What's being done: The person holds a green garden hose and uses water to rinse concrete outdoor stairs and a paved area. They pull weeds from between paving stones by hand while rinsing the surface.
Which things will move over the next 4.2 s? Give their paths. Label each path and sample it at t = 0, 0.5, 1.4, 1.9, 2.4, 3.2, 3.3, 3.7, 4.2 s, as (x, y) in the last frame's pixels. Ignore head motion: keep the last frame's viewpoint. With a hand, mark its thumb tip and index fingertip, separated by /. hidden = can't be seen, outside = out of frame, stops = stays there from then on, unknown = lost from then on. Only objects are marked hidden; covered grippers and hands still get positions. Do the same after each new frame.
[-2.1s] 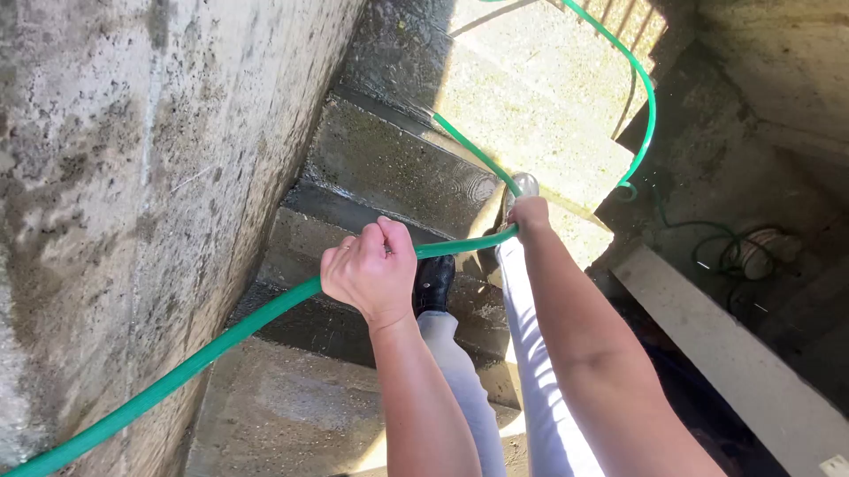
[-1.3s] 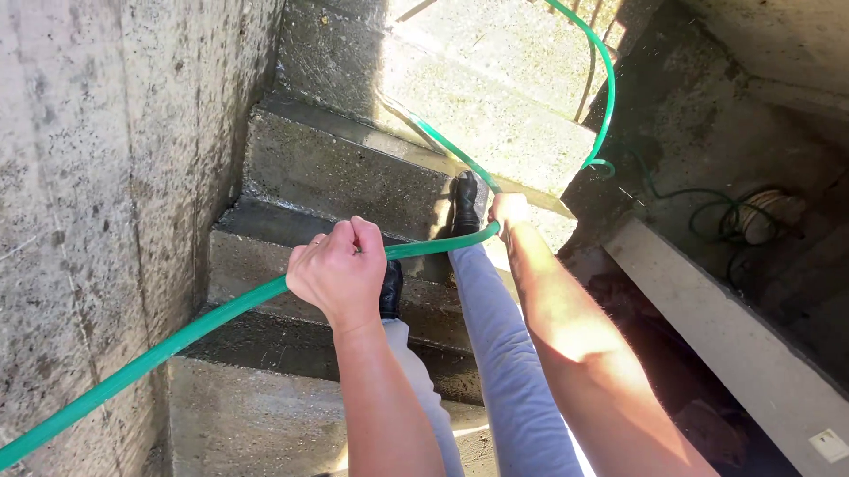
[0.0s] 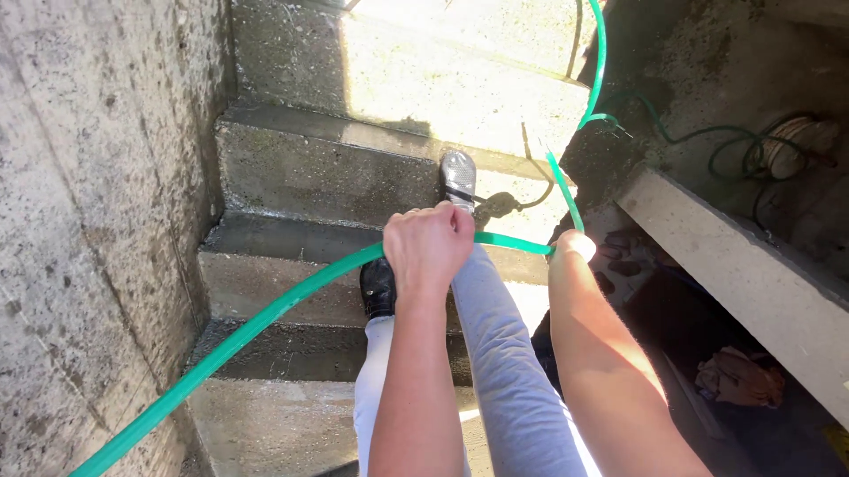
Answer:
green garden hose: (504, 241) (528, 237) (447, 209) (385, 221) (314, 293) (351, 262) (350, 258) (350, 245) (345, 248)
left hand: (452, 214)/(448, 232) (492, 203)/(488, 223) (327, 216)/(328, 247) (245, 229)/(256, 263) (303, 148)/(301, 145) (320, 162)/(329, 160) (320, 168)/(328, 163) (325, 164)/(341, 161) (312, 172)/(331, 169)
right hand: (569, 234)/(558, 234) (562, 226)/(561, 235) (566, 70)/(565, 77) (496, 64)/(487, 60) (371, 141)/(370, 146) (377, 146)/(366, 145) (397, 80)/(394, 86) outside outside

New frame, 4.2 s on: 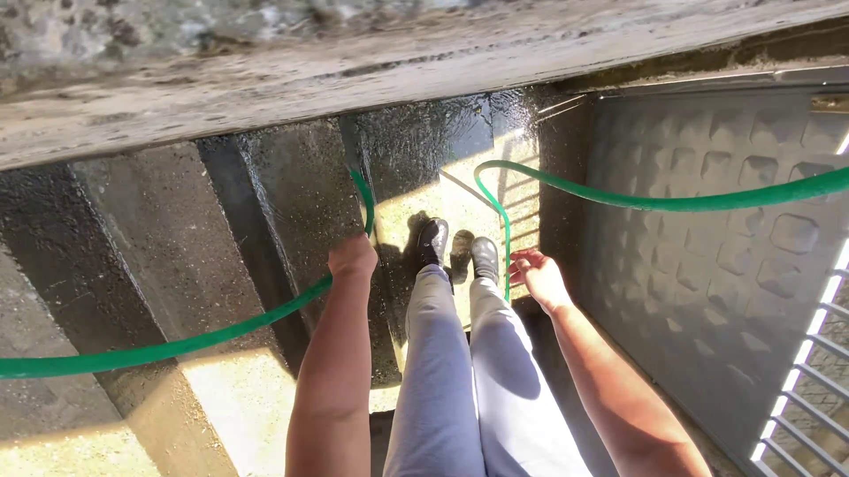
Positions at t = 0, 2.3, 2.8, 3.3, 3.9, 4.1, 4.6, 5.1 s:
green garden hose: (305, 298) (426, 293) (432, 293) (460, 311) (542, 275) (559, 258) (577, 202) (603, 203)
gray embossed metal door: (710, 258) hidden (719, 163) (674, 239) (628, 317) stops
left hand: (363, 244)/(365, 250) (442, 238)/(437, 231) (446, 242)/(439, 234) (468, 263)/(456, 253) (542, 231)/(532, 229) (565, 225)/(558, 221) (559, 274)/(551, 282) (586, 233)/(580, 235)

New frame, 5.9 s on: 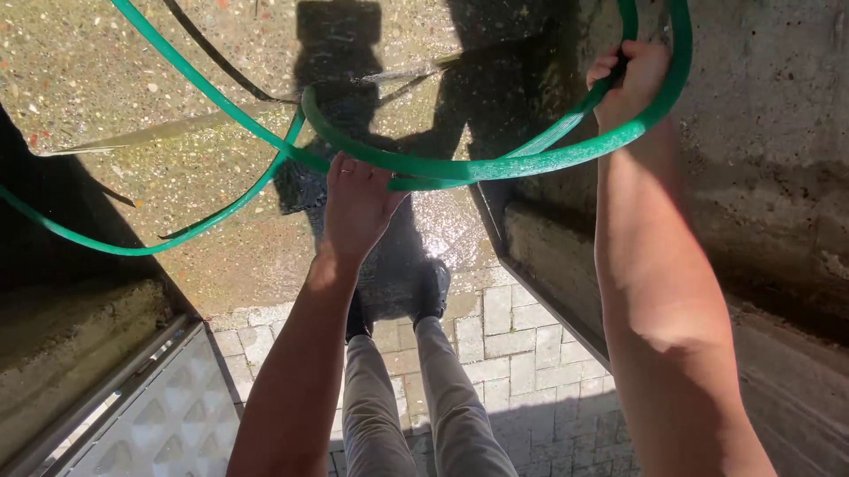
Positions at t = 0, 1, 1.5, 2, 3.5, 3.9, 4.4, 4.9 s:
green garden hose: (444, 179) (448, 199) (418, 231) (394, 253) (241, 329) (328, 301) (383, 242) (394, 211)
left hand: (409, 191)/(387, 179) (418, 202)/(396, 166) (281, 2)/(293, 4) (307, 59)/(309, 62) (310, 159)/(311, 176) (288, 117)/(291, 143) unknown
right hand: (624, 47)/(622, 46) (632, 38)/(621, 48) (585, 89)/(578, 93) (506, 146)/(497, 141) (312, 205)/(317, 210) (409, 212)/(405, 218) (517, 172)/(512, 173) (544, 134)/(542, 133)

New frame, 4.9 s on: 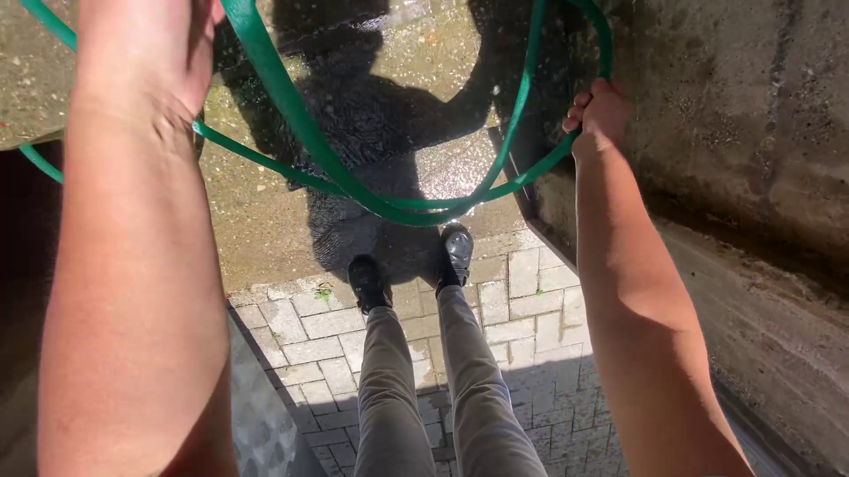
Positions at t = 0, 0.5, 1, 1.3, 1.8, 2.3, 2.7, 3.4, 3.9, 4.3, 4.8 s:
green garden hose: (424, 207) (454, 230) (469, 258) (452, 257) (485, 250) (465, 267) (406, 265) (360, 292) (310, 339) (311, 326) (348, 328)
left hand: outside (374, 157)/(387, 176) (425, 24)/(442, 48) (463, 29)/(481, 52) (471, 42)/(494, 59) (489, 50)/(519, 68) (509, 166)/(505, 149) (244, 273)/(271, 271) (163, 330)/(203, 325) (159, 317)/(200, 317) (197, 300)/(235, 301)
right hand: (601, 89)/(599, 88) (607, 95)/(602, 94) (574, 113)/(570, 118) (515, 117)/(504, 119) (608, 127)/(599, 130) (547, 137)/(555, 139) (510, 134)/(504, 121) (417, 146)/(409, 152) (363, 182)/(359, 187) (402, 170)/(398, 174) (427, 185)/(424, 187)

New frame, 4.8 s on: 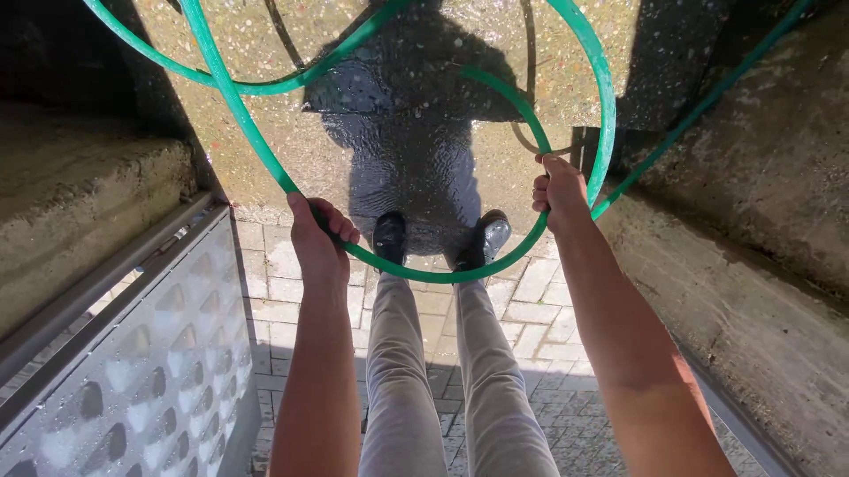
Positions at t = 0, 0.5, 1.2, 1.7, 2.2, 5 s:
green garden hose: (431, 277) (447, 290) (433, 329) (363, 355) (375, 357) (386, 262)
left hand: (289, 192)/(329, 208) (309, 209)/(346, 222) (287, 273)/(325, 281) (173, 338)/(223, 335) (217, 330)/(257, 332) outside
right hand: (550, 158)/(543, 159) (549, 169)/(541, 170) (512, 207)/(504, 211) (448, 199)/(438, 202) (466, 223)/(457, 228) (433, 325)/(428, 329)

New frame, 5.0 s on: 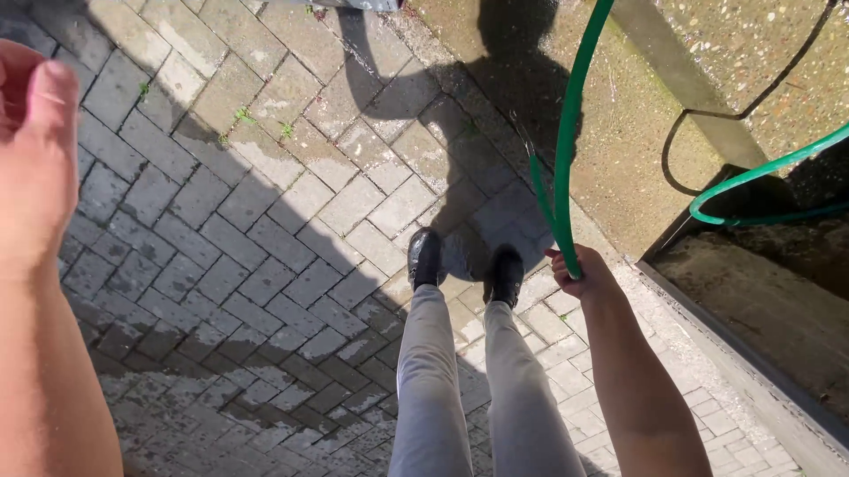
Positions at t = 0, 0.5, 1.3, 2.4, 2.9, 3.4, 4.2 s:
green garden hose: (565, 159) (594, 171) (525, 180) (534, 179) (542, 178) (537, 165) (570, 162)
tiny green weed sprig: hidden (370, 98) (370, 98) (370, 98) (367, 77) (365, 79) hidden
leafy green weed tuft: (287, 130) (287, 130) (287, 130) (287, 130) (287, 130) (287, 130) (265, 130)
left hand: (54, 58)/(55, 70) (449, 178)/(432, 177) (472, 128)/(473, 130) (478, 123)/(470, 132) (373, 90)/(371, 99) (369, 99)/(367, 105) (273, 128)/(280, 134)
right hand: (563, 250)/(550, 253) (579, 226)/(573, 233) (584, 194)/(580, 193) (581, 190)/(578, 193) (574, 190)/(570, 197) (562, 185)/(558, 191) (538, 184)/(526, 188)

